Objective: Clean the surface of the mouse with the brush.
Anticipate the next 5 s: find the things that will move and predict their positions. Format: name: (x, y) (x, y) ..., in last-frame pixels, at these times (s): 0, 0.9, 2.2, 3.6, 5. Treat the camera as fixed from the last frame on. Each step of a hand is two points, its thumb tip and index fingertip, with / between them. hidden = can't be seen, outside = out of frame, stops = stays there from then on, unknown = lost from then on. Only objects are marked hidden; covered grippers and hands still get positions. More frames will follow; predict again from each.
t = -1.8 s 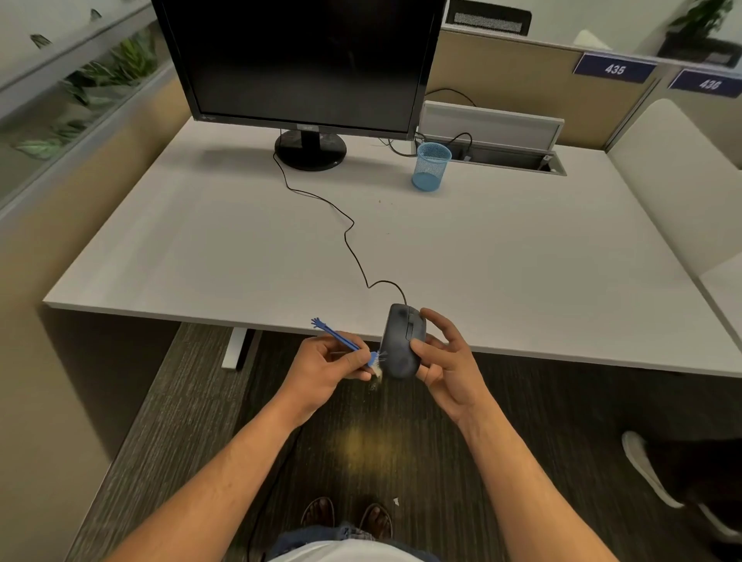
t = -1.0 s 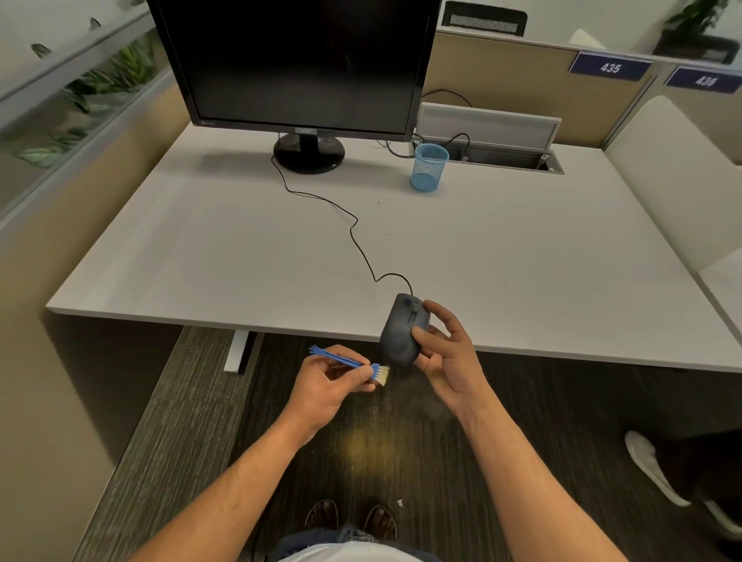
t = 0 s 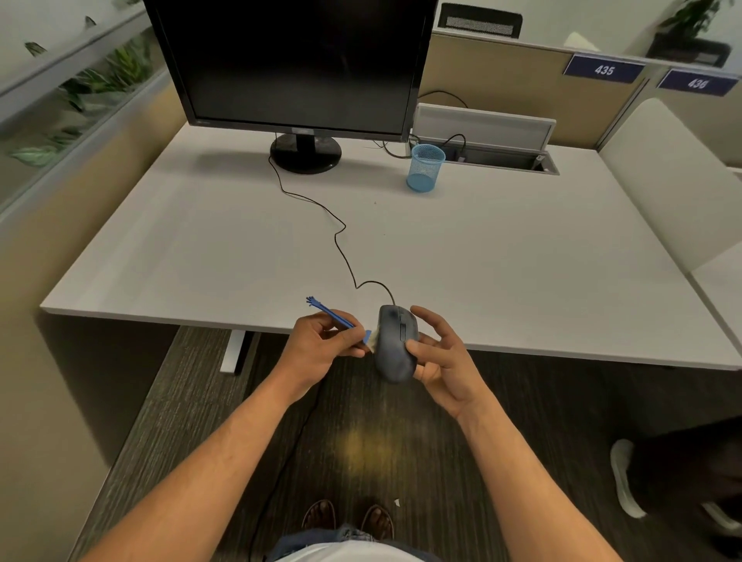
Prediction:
small blue cleaning brush: (342, 321) (335, 339) (340, 353) (330, 343) (352, 352)
left hand: (362, 329)/(365, 326) (356, 346)/(358, 339) (360, 358)/(365, 350) (350, 348)/(353, 340) (370, 359)/(374, 352)

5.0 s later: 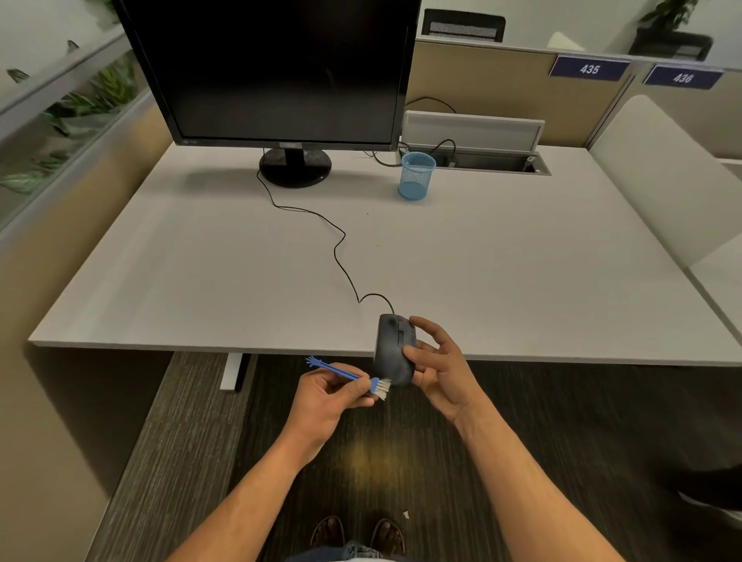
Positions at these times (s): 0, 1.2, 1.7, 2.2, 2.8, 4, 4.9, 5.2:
dark gray wired mouse: (394, 349) (394, 361) (387, 374) (387, 375) (389, 370) (394, 359) (390, 368) (387, 362)
small blue cleaning brush: (349, 375) (325, 356) (345, 343) (328, 344) (336, 353) (346, 383) (336, 351) (334, 370)
left hand: (368, 382)/(373, 373) (342, 363)/(348, 353) (360, 354)/(362, 345) (344, 353)/(346, 347) (354, 361)/(357, 355) (362, 391)/(368, 387) (353, 358)/(359, 354) (353, 378)/(361, 372)
right hand: (402, 351)/(405, 321) (400, 367)/(406, 329) (392, 379)/(398, 337) (391, 381)/(397, 339) (394, 373)/(400, 334) (400, 361)/(406, 326) (396, 369)/(394, 333) (393, 362)/(393, 330)

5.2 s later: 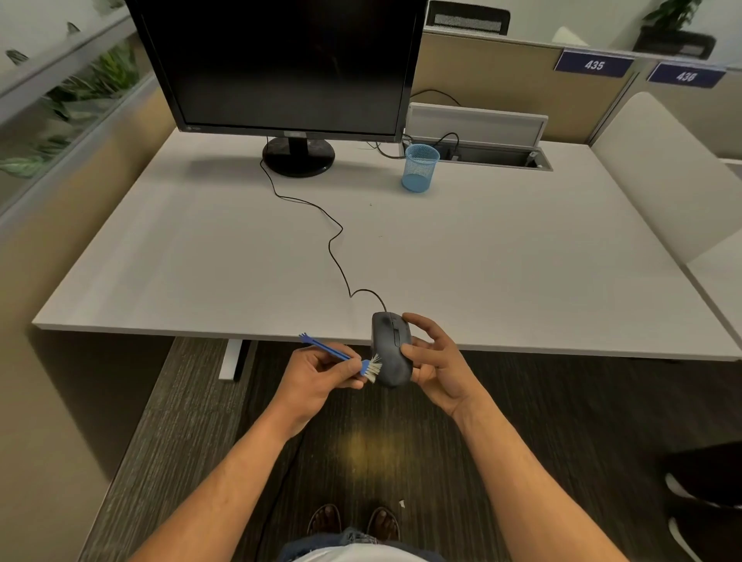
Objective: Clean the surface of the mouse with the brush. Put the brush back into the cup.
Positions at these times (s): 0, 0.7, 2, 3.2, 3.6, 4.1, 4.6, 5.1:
dark gray wired mouse: (392, 349) (391, 335) (391, 347) (379, 319) (389, 279) (399, 248) (393, 227) (387, 219)
small blue cleaning brush: (341, 355) (362, 378) (342, 349) (316, 282) (339, 231) (377, 165) (417, 137) (417, 162)
left hand: (359, 362)/(367, 357) (383, 384)/(386, 375) (360, 354)/(360, 350) (328, 280)/(329, 276) (351, 226)/(347, 219) (387, 154)/(385, 155) (422, 130)/(418, 135) (390, 138)/(386, 135)
right hand: (398, 348)/(398, 317) (397, 335)/(404, 310) (395, 351)/(406, 317) (382, 322)/(393, 296) (391, 278)/(399, 257) (402, 244)/(402, 233) (396, 224)/(400, 214) (388, 219)/(393, 205)

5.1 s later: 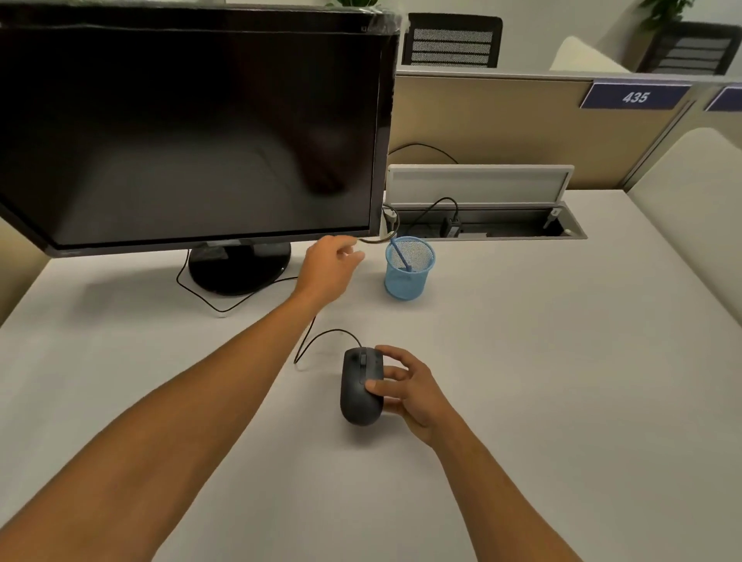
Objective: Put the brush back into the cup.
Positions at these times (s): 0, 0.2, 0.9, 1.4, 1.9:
dark gray wired mouse: (362, 385) (356, 371) (356, 350) stops
left hand: (358, 252)/(353, 241) (306, 307)/(303, 300) (289, 385)/(281, 368) stops
right hand: (363, 389)/(371, 353) (357, 374)/(364, 341) (356, 354)/(370, 323) (360, 346)/(373, 324) (370, 345)/(383, 330)

